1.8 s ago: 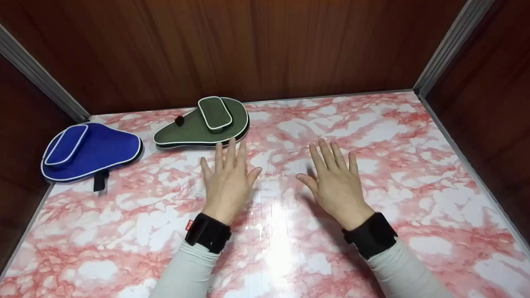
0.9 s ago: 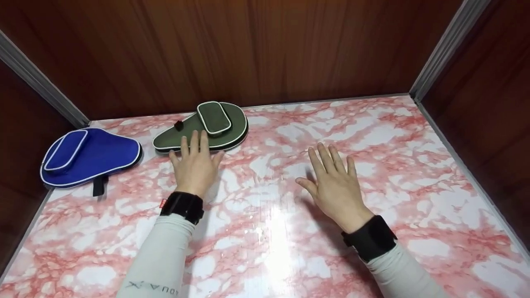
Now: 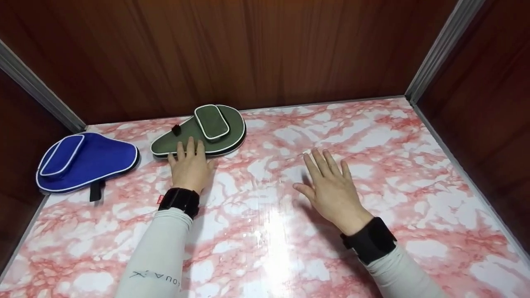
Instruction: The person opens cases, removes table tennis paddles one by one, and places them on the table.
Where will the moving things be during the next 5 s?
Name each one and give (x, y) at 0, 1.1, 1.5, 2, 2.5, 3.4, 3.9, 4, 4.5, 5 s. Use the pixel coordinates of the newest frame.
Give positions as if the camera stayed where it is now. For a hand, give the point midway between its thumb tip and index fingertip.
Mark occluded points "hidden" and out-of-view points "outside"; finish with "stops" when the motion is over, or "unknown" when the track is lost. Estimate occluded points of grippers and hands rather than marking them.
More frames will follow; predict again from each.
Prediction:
green paddle case: (202, 132) (239, 153) (256, 162) (272, 178) (277, 181) stops
left hand: (212, 147) (241, 170) (255, 181) (268, 194) (277, 191) (285, 192) (280, 195) (282, 194) (288, 194) (288, 193)

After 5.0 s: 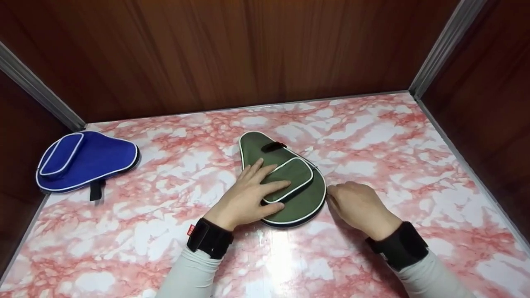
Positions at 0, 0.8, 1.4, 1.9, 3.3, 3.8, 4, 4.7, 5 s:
green paddle case: (282, 180) (283, 179) (281, 189) (279, 192) (279, 191) (277, 182) stops
left hand: (290, 192) (290, 191) (292, 206) (292, 206) (293, 203) (287, 187) stops
right hand: (335, 197) (330, 213) (343, 191) (341, 185) (338, 216) (340, 187) (339, 183) (337, 194) (334, 201)

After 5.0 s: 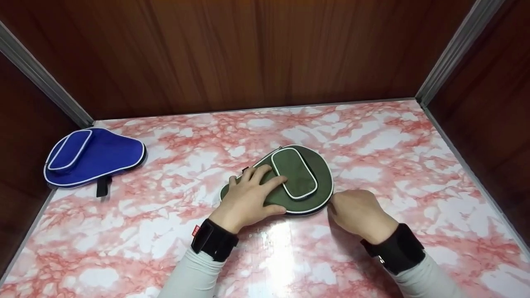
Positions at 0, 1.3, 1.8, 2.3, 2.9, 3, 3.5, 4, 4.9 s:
green paddle case: (281, 184) (293, 182) (294, 183) (293, 183) (292, 183) (291, 182) (287, 181) stops
left hand: (290, 190) (300, 197) (300, 196) (300, 196) (304, 195) (304, 198) (308, 200) stops
right hand: (338, 205) (344, 191) (339, 195) (327, 203) (324, 198) (327, 195) (329, 187) (328, 195) (330, 210)

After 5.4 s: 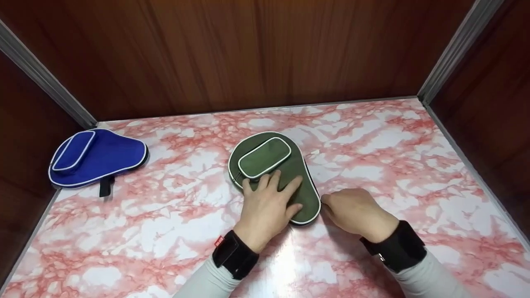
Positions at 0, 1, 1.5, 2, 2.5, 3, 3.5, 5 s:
right hand: (333, 207) (335, 211) (325, 222) (315, 227) (307, 227) (313, 220) (329, 190) (339, 172)

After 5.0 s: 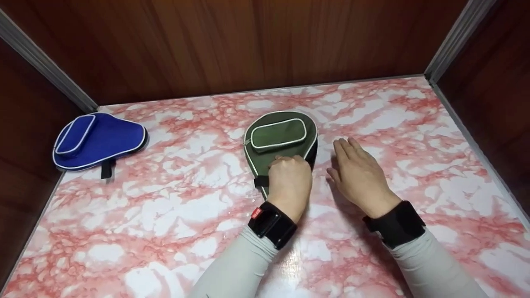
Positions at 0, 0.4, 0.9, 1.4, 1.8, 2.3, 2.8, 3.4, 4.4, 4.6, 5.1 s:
green paddle case: (282, 155) (280, 154) (274, 156) (264, 159) (258, 160) stops
red table tennis paddle: hidden (287, 147) (287, 147) (287, 147) (287, 147) (270, 145) (275, 146) (282, 146) (289, 142) (293, 141) (336, 130)
left hand: (301, 161) (292, 162) (271, 167) (243, 180) (233, 184) stops
right hand: (337, 153) (335, 155) (332, 155) (320, 156) (297, 165) (291, 177) (298, 179) (307, 177) (321, 173) (325, 172) (364, 159)

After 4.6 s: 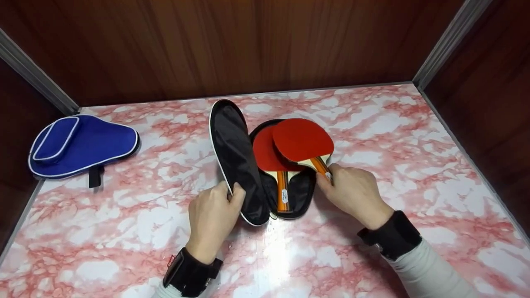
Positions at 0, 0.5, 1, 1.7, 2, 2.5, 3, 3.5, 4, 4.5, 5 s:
red table tennis paddle: (307, 147) (347, 136) (371, 122) (386, 116) stops
right hand: (331, 177) (368, 164) (386, 146) (400, 140) (401, 141) (400, 144) (392, 140) (347, 153) (321, 165) (293, 183) (286, 194)

